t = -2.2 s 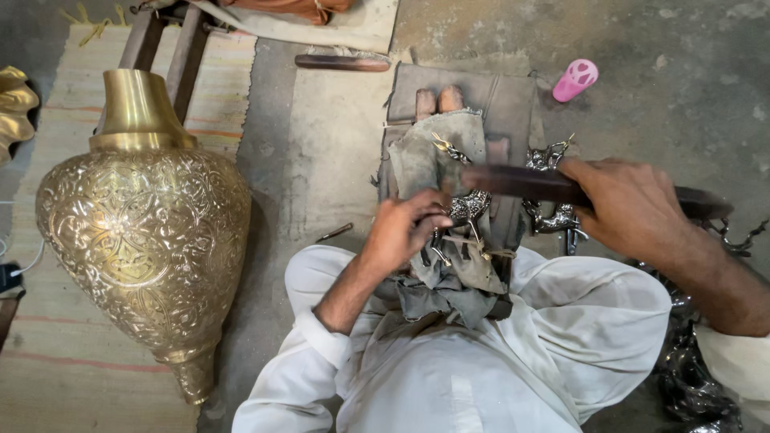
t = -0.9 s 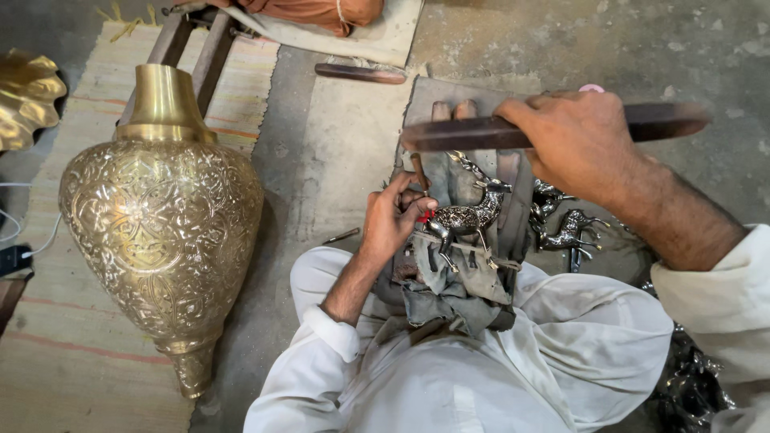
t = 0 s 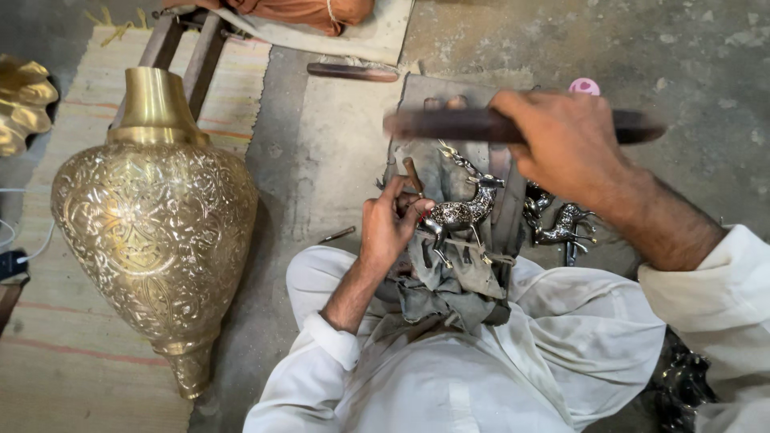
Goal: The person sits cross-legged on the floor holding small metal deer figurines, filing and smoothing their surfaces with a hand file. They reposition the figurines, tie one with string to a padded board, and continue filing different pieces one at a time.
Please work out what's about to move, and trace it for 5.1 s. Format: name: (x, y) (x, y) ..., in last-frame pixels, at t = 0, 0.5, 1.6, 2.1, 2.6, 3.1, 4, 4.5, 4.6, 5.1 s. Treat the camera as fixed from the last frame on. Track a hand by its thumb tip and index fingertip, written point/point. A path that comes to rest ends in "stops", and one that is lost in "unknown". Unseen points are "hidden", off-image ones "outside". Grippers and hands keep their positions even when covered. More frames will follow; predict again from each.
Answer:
dark wooden mallet stick: (525, 126) (542, 136) (573, 154) (574, 157) (563, 191) (585, 176) (591, 169) (583, 170) stops
small engraving chisel: (414, 180) (424, 189) (426, 210) (428, 202) (448, 201) (452, 203) (445, 204) (443, 201) (446, 200) (442, 207)
left hand: (428, 200)/(413, 182) (435, 206)/(420, 191) (441, 219)/(429, 206) (439, 221)/(425, 206) (453, 215)/(444, 197) (452, 217)/(445, 201) (448, 220)/(440, 201) (447, 220)/(439, 201) (447, 221)/(439, 201) (449, 223)/(436, 208)
right hand: (517, 146)/(500, 112) (529, 155)/(513, 123) (558, 168)/(530, 146) (551, 168)/(528, 144) (542, 210)/(543, 177) (573, 192)/(554, 152) (577, 189)/(561, 157) (570, 186)/(553, 154) (567, 184)/(558, 155) (572, 186)/(550, 154)

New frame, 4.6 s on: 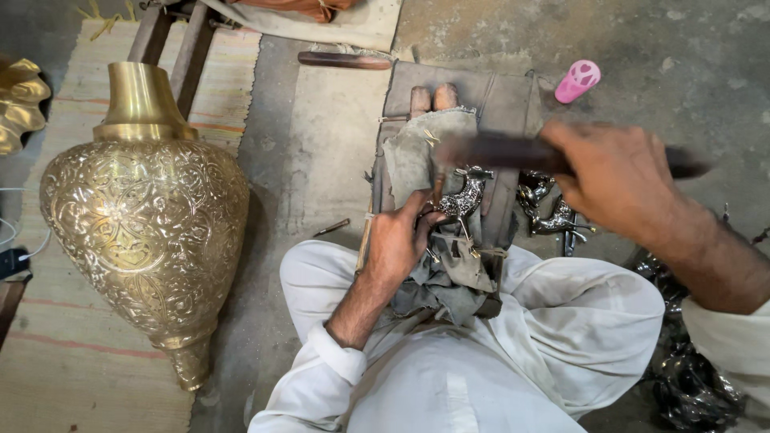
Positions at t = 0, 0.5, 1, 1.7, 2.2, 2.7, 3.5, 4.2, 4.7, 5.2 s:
dark wooden mallet stick: (571, 156) (577, 156) (580, 157) (572, 168) (565, 144) (576, 161) (580, 186) (619, 182) (621, 184) (628, 182)
small engraving chisel: (437, 191) (433, 199) (433, 198) (405, 189) (434, 195) (437, 194) (475, 186) (484, 189) stops
left hand: (438, 213)/(430, 192) (440, 214)/(427, 200) (440, 216)/(431, 195) (424, 204)/(407, 192) (438, 211)/(428, 196) (435, 214)/(429, 195) (476, 208)/(470, 179) (481, 210)/(480, 188) stops
right hand: (560, 174)/(549, 143) (564, 175)/(541, 142) (563, 173)/(541, 142) (560, 184)/(543, 155) (547, 162)/(553, 128) (567, 176)/(549, 147) (566, 208)/(569, 176) (611, 200)/(602, 169) (607, 201)/(603, 169) (615, 199)/(608, 165)

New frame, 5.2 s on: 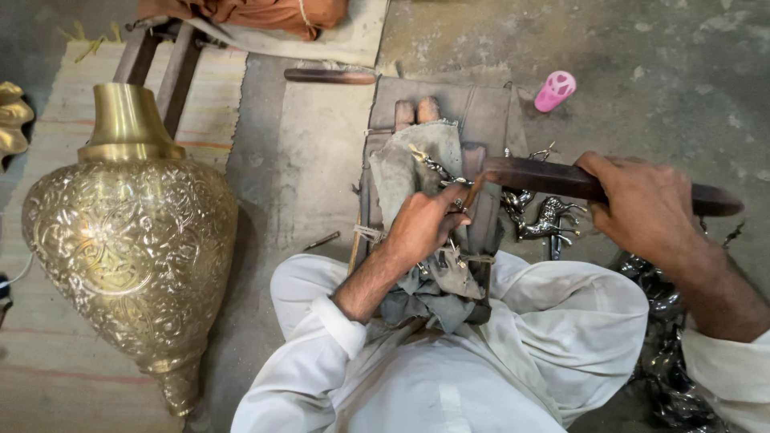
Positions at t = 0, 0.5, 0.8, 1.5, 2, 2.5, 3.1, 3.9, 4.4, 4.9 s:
dark wooden mallet stick: (608, 185) (603, 182) (594, 163) (569, 199) (604, 167) (612, 172) (610, 176) (585, 156) (592, 158) (564, 136)
small engraving chisel: (472, 195) (472, 195) (471, 197) (462, 185) (466, 192) (468, 195) (467, 198) (461, 197) (452, 198) (448, 198)
left hand: (468, 219)/(465, 195) (469, 220)/(465, 199) (468, 223)/(460, 203) (467, 206)/(455, 189) (459, 211)/(460, 187) (464, 214)/(460, 191) (464, 213)/(458, 196) (459, 214)/(453, 197) (458, 216)/(446, 200) (456, 218)/(445, 201)
right hand: (596, 202)/(587, 170) (593, 196)/(587, 167) (585, 188)/(597, 163) (556, 219)/(568, 196) (585, 186)/(575, 147) (595, 189)/(586, 159) (599, 197)/(581, 161) (579, 171)/(577, 142) (576, 177)/(558, 148) (560, 155)/(557, 123)

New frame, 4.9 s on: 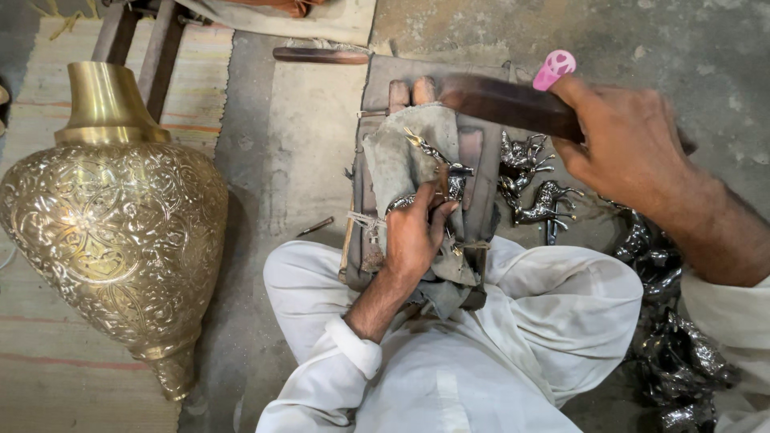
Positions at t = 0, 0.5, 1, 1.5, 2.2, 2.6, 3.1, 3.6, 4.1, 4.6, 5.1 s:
dark wooden mallet stick: (563, 118) (564, 117) (560, 157) (610, 117) (595, 159) (597, 169) (555, 181) (594, 145) (587, 162) (597, 167) (591, 179)
small engraving chisel: (443, 183) (442, 184) (445, 164) (467, 174) (466, 176) (469, 177) (452, 169) (464, 186) stops
left hand: (451, 203)/(440, 186) (451, 206)/(441, 189) (453, 191)/(443, 172) (459, 198)/(456, 175) (464, 201)/(453, 180) (464, 203)/(455, 183) (456, 202)/(448, 177) (456, 209)/(453, 186) (453, 211)/(446, 197) (442, 213)/(453, 186) (432, 216)/(451, 189)
right hand: (559, 138)/(556, 104) (555, 136)/(549, 102) (551, 180)/(559, 146) (579, 145)/(602, 121) (586, 175)/(578, 151) (587, 183)/(580, 155) (548, 207)/(562, 188) (565, 168)/(589, 156) (582, 184)/(586, 148) (588, 186)/(604, 161) (590, 201)/(594, 169)

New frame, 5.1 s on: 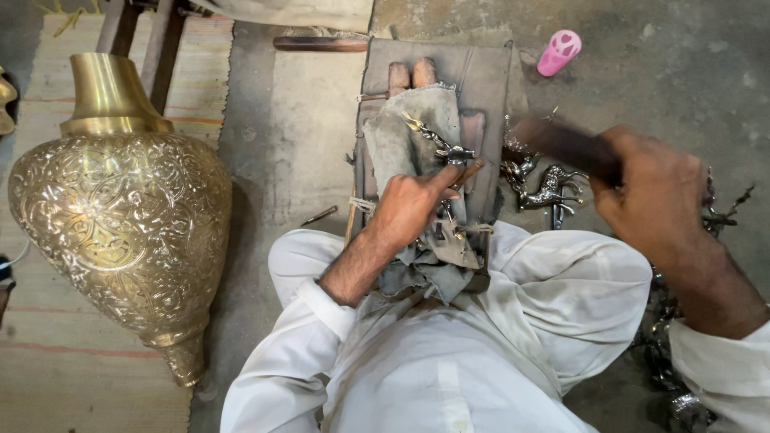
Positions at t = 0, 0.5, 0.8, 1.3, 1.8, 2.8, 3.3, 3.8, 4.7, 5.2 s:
dark wooden mallet stick: (596, 158) (603, 170) (607, 171) (592, 168) (595, 171) (581, 173) (593, 189) (554, 187) (579, 170) (591, 176)
small engraving chisel: (466, 174) (461, 180) (462, 182) (460, 190) (458, 192) (449, 199) (447, 198) (435, 184) (443, 194) (436, 193)
left hand: (435, 201)/(453, 173) (427, 204)/(453, 172) (426, 210)/(451, 178) (433, 203)/(454, 181) (439, 202)/(450, 184) (426, 202)/(442, 188) (424, 206)/(447, 190) (439, 198)/(434, 178) (419, 203)/(438, 185) (429, 201)/(436, 181)
right hand: (595, 181)/(599, 147) (595, 185)/(588, 159) (593, 183)/(585, 158) (589, 172)/(591, 154) (590, 178)/(586, 155) (580, 179)/(583, 152) (581, 202)/(565, 171) (541, 216)/(558, 191) (568, 175)/(569, 146) (579, 187)/(564, 160)

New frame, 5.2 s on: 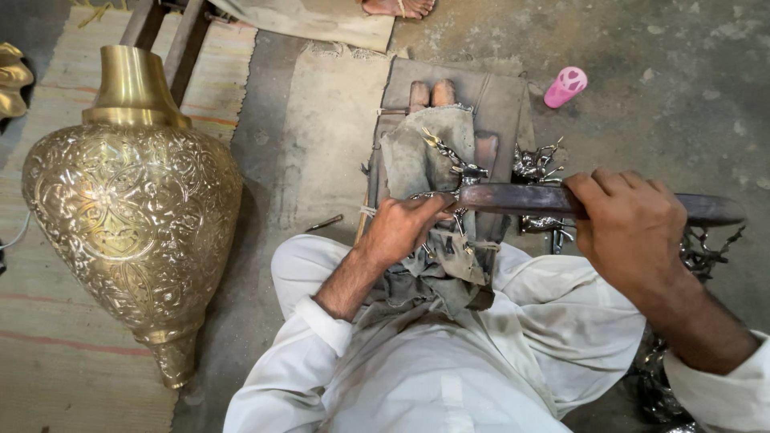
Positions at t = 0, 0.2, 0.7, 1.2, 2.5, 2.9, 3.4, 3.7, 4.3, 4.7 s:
dark wooden mallet stick: (598, 203) (583, 194) (563, 204) (567, 177) (550, 202) (606, 175) (604, 184) (597, 189) (601, 204) (603, 187)
small engraving chisel: (445, 209) (443, 203) (423, 179) (443, 199) (469, 182) (478, 185) (481, 186) (480, 187) (479, 192) (477, 193)
left hand: (437, 216)/(446, 197) (431, 216)/(448, 192) (432, 205)/(424, 177) (436, 213)/(439, 194) (469, 206)/(465, 177) (469, 204)/(467, 184) (469, 205)/(469, 185) (464, 207)/(468, 186) (460, 211)/(464, 188) (457, 212)/(462, 191)
right hand: (585, 213)/(573, 186) (577, 209)/(574, 172) (566, 223)/(565, 196) (564, 190)/(556, 157) (537, 232)/(547, 210) (579, 186)/(605, 170) (588, 201)/(608, 175) (587, 205)/(598, 176) (592, 216)/(593, 187) (583, 204)/(610, 187)

